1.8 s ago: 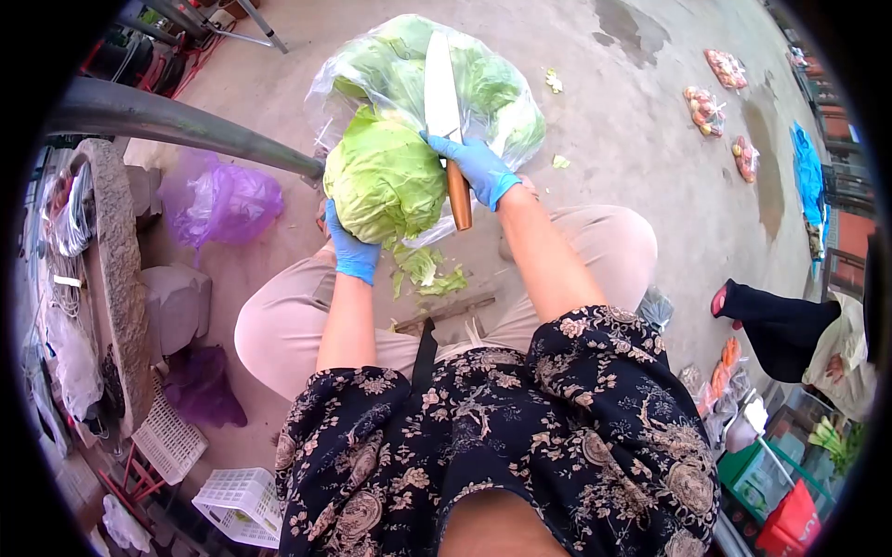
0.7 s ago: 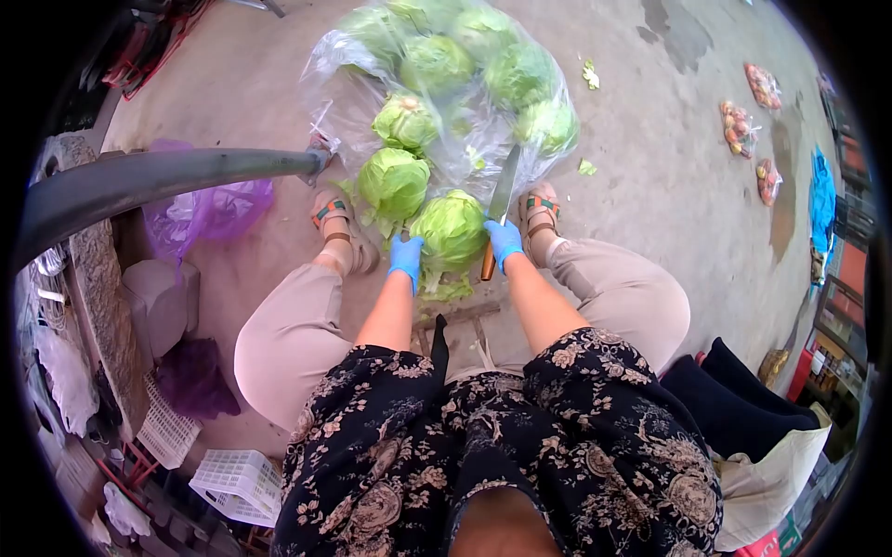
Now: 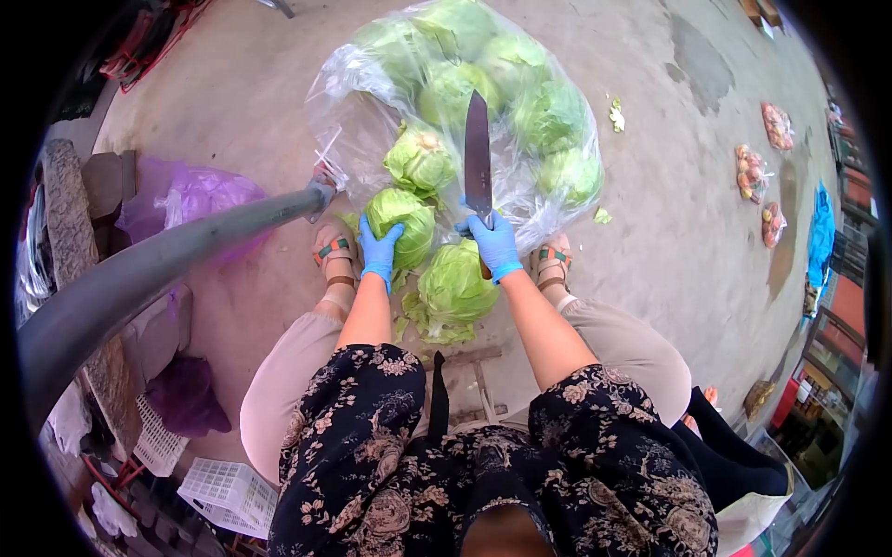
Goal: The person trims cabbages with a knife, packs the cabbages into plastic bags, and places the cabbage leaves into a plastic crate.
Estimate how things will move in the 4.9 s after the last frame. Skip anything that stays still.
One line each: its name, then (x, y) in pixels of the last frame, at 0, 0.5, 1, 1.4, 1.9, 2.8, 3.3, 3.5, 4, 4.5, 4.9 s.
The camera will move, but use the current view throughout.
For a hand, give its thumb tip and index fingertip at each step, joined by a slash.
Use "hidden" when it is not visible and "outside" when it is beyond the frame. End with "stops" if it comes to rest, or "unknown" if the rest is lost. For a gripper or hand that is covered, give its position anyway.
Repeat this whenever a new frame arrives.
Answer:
kitchen knife with wooden handle: (478, 181) (526, 76) (500, 102) (535, 97) (516, 88) (709, 333) (643, 358) (612, 293) (665, 200) (636, 176) (646, 194)
smaller green cabbage: (399, 228) (415, 218) stops
large pale green cabbage: (453, 97) (453, 97) (453, 97) (461, 101) (458, 105) (573, 430) (488, 401) (497, 357) (579, 234) (603, 167) (623, 172)
large clear plastic sack of cabbages: (460, 111) (466, 96) (500, 79) (475, 67) stops
left hand: (403, 226)/(365, 213) (413, 127)/(390, 120) outside (422, 92)/(420, 96) (424, 77)/(437, 81) outside/(400, 541) (397, 445)/(411, 365) (439, 408)/(438, 338) (548, 225)/(538, 196) (630, 166)/(602, 126) (640, 163)/(626, 128)
right hand: (470, 216)/(466, 206) (519, 106)/(507, 107) (483, 129)/(469, 117) (512, 113)/(510, 113) (493, 101)/(496, 98) (671, 368)/(643, 329) (606, 387)/(589, 372) (587, 322)/(572, 310) (652, 232)/(637, 224) (626, 188)/(619, 188) (648, 226)/(644, 235)

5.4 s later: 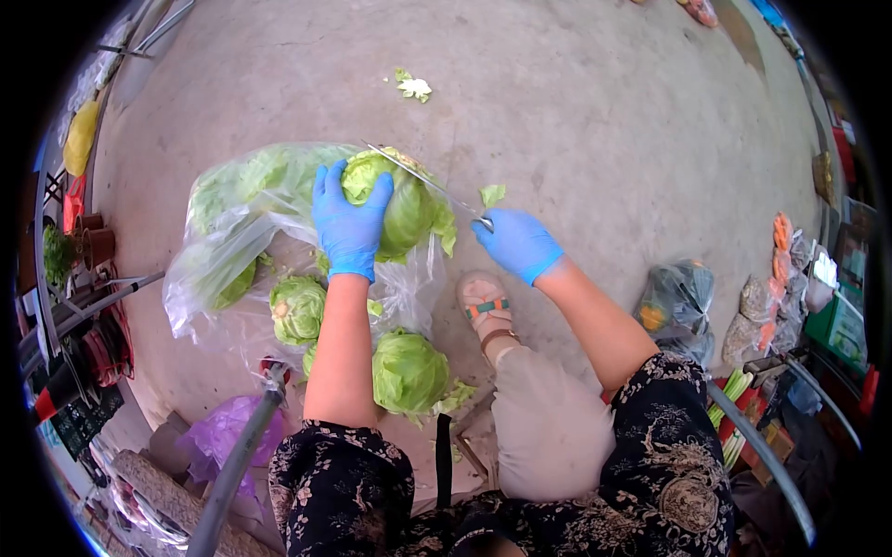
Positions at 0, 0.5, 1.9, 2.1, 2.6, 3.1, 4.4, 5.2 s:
kitchen knife with wooden handle: (439, 188) (416, 158) (446, 176) (415, 214) (403, 226) (359, 288) (390, 285) (390, 285)
large pale green cabbage: (390, 203) (393, 198) (367, 262) hidden hidden hidden outside (365, 554)
pale cabbage leaf: hidden hidden hidden (358, 248) (360, 299) (365, 300) hidden hidden
left hand: (383, 180)/(342, 164) (389, 168)/(349, 156) (319, 268)/(337, 246) unknown
right hand: (476, 226)/(488, 231) (452, 185)/(458, 188) (425, 194)/(412, 193) (384, 249)/(368, 240) (380, 291)/(371, 291) (379, 307)/(392, 303) outside outside

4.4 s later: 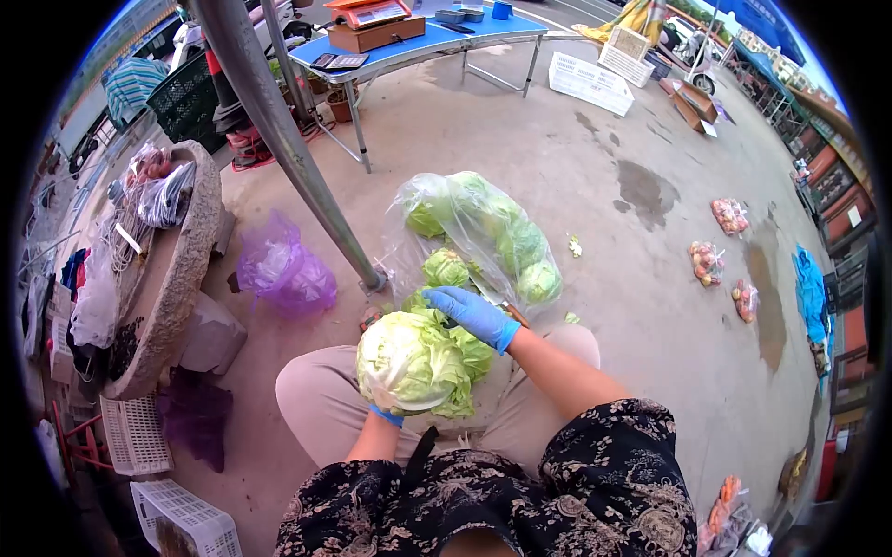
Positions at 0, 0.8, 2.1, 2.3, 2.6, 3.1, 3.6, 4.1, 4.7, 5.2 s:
large pale green cabbage: (410, 362) (420, 347) (376, 360) (393, 370) (389, 403) (327, 416) (205, 471) (222, 536) outside outside
left hand: (379, 339)/(410, 323) (390, 340)/(415, 319) (340, 359)/(364, 337) (341, 365)/(367, 346) (338, 391)/(369, 380) (264, 433)/(284, 409) (170, 496)/(168, 468) outside/(203, 548) outside outside
right hand: (434, 296)/(428, 299) (570, 340)/(551, 347) (446, 379)/(451, 352) (439, 342)/(430, 342) (409, 363)/(386, 365) (349, 365)/(332, 360) (197, 437)/(189, 423) (197, 498)/(191, 505) (188, 539)/(190, 543) outside

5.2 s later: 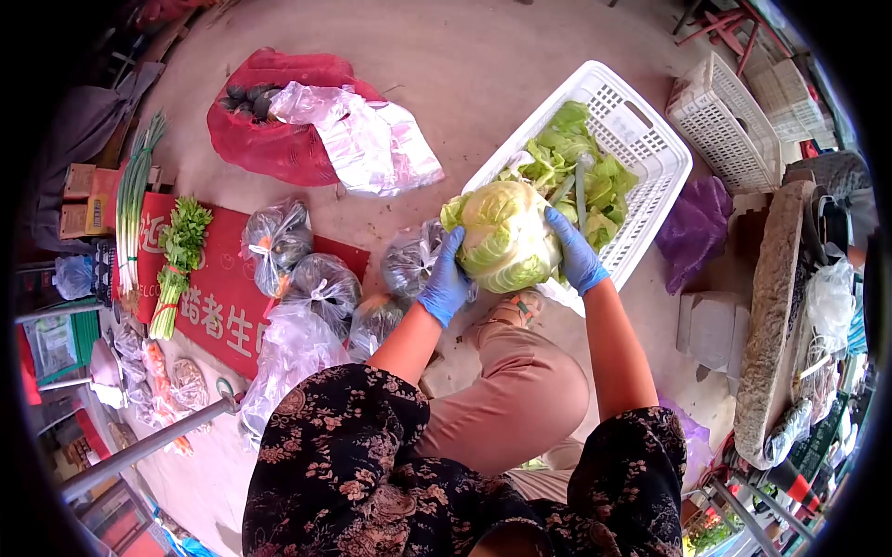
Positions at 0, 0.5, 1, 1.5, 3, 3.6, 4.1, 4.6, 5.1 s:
large pale green cabbage: (505, 237) (467, 220) (470, 200) (479, 197) (471, 192) (497, 238) (507, 242) (513, 233) (509, 242)
stack of white plastic bags: (379, 146) (379, 146) (379, 146) (379, 146) (397, 163) (477, 99) (495, 146) (516, 148) (517, 165)
crumpled translucent plastic bag: (307, 104) (307, 104) (307, 104) (307, 104) (332, 96) outside (557, 98) (613, 106) (750, 277)
left hand: (459, 226)/(479, 217) (412, 211)/(437, 207) (384, 176)/(398, 179) (388, 170)/(398, 178) (363, 161)/(364, 160) (527, 181)/(520, 167) (517, 230)/(503, 209) (513, 226)/(505, 205) (519, 217)/(512, 192)
right hand: (550, 210)/(533, 209) (465, 226)/(489, 168) (467, 198)/(493, 153) (485, 185)/(507, 153) (468, 162)/(489, 143) (502, 176)/(503, 161) (600, 185)/(566, 195) (627, 138)/(618, 132) (751, 261)/(750, 246)

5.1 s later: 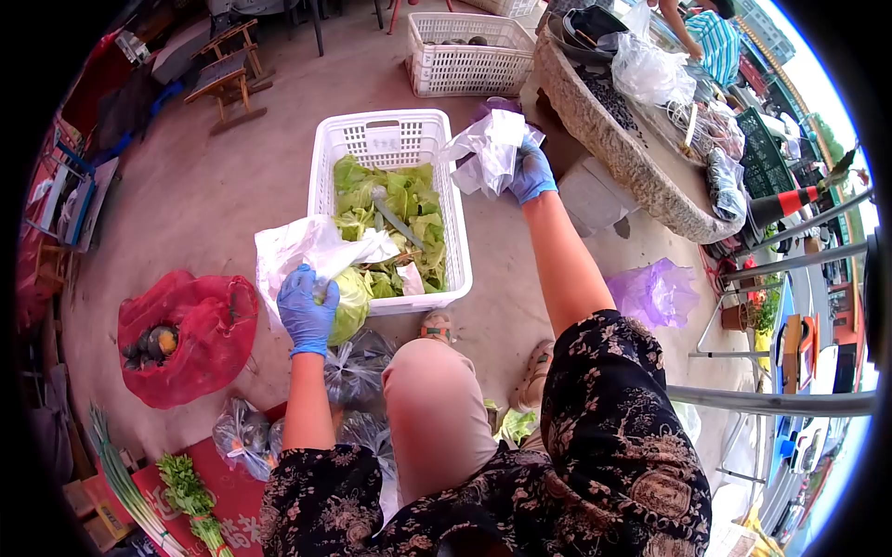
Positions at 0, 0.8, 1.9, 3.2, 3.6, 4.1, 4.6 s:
large pale green cabbage: (340, 305) (336, 311) (333, 316) (346, 263) (325, 288) (346, 277) (308, 356)
stack of white plastic bags: (309, 253) (293, 259) (316, 251) (312, 232) (306, 234) (320, 217) (356, 283)
thin translucent plastic bag: hidden (377, 292) (404, 236) (417, 276) (403, 290) (427, 299) (470, 306)
left hand: (331, 284)/(313, 275) (331, 291)/(312, 278) (327, 295)/(307, 273) (348, 272)/(314, 256) (311, 305)/(274, 296) (290, 305)/(310, 274) (291, 349)/(312, 310)
right hand: (517, 131)/(505, 123) (321, 269)/(327, 251) (420, 176)/(410, 180) (355, 279)/(375, 268) (353, 251)/(356, 265) (408, 242)/(393, 254) (435, 318)/(429, 243)

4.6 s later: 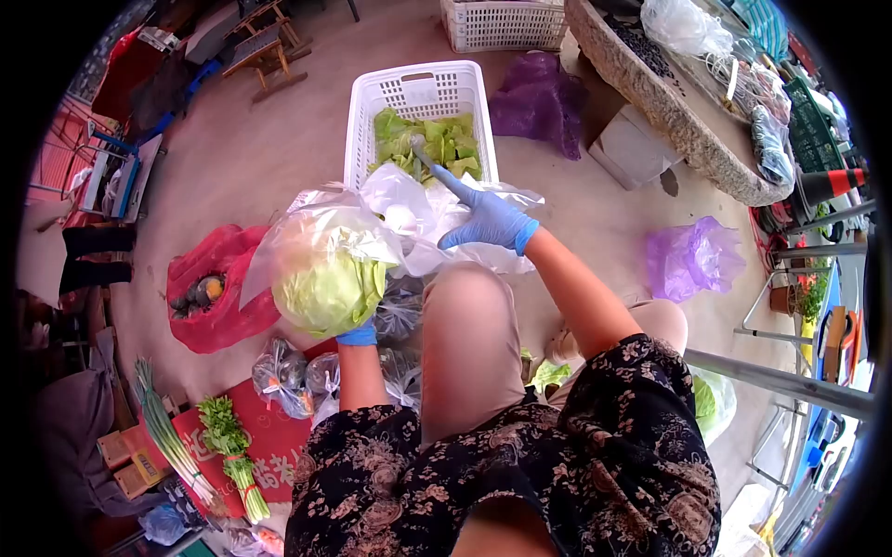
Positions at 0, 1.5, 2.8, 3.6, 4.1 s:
large pale green cabbage: (329, 278) (661, 164) (676, 389) (701, 413) (684, 420)
stack of white plastic bags: (383, 216) (690, 94) stops
thin translucent plastic bag: (481, 230) (718, 167) (717, 382) (710, 467) (679, 478)
left hand: (312, 270)/(336, 238) (640, 139)/(663, 146) (695, 351)/(710, 354) (717, 401)/(725, 417) (693, 408)/(697, 419)
right hand: (446, 241)/(440, 170) (754, 161)/(758, 161) (695, 424)/(701, 412) (723, 529)/(730, 521) (685, 524)/(692, 522)

